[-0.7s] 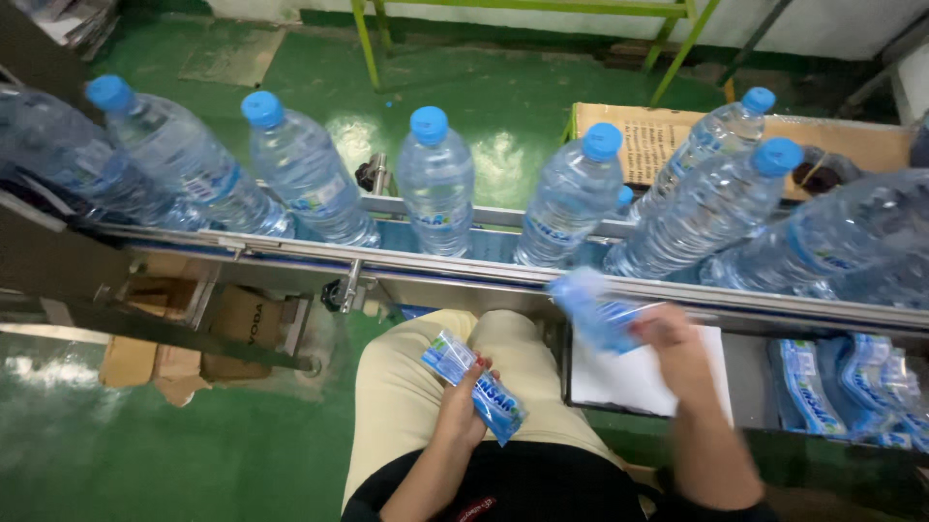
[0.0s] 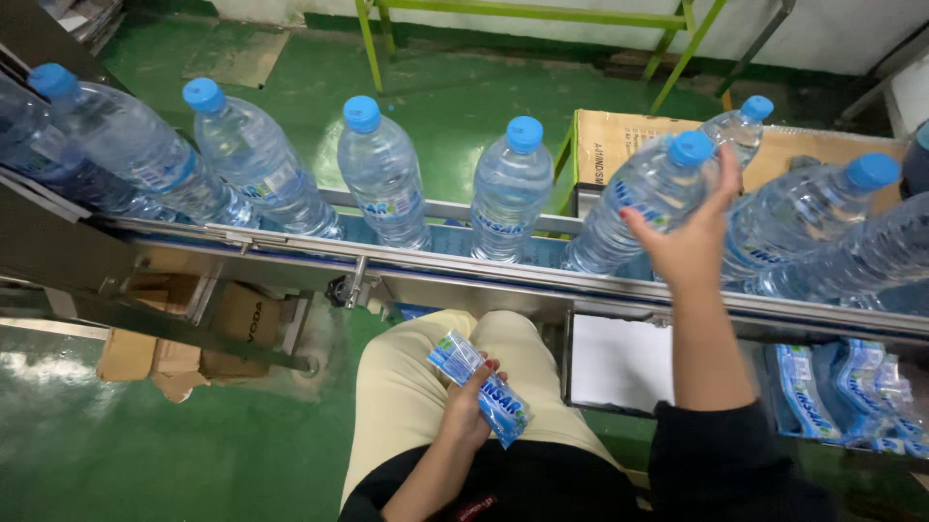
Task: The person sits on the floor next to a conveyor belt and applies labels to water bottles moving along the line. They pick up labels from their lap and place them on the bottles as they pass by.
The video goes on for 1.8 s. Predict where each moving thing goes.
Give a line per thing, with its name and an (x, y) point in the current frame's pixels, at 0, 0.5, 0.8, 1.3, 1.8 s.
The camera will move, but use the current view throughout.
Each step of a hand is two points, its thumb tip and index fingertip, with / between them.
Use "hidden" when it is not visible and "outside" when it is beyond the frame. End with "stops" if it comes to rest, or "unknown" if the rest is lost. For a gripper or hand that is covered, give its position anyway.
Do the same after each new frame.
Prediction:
blue sleeve label: (639, 207) (565, 231) (512, 228) stops
right hand: (626, 211)/(722, 151) (568, 231)/(661, 152) (555, 240)/(638, 157) (511, 390)/(514, 370) (522, 377)/(523, 376)

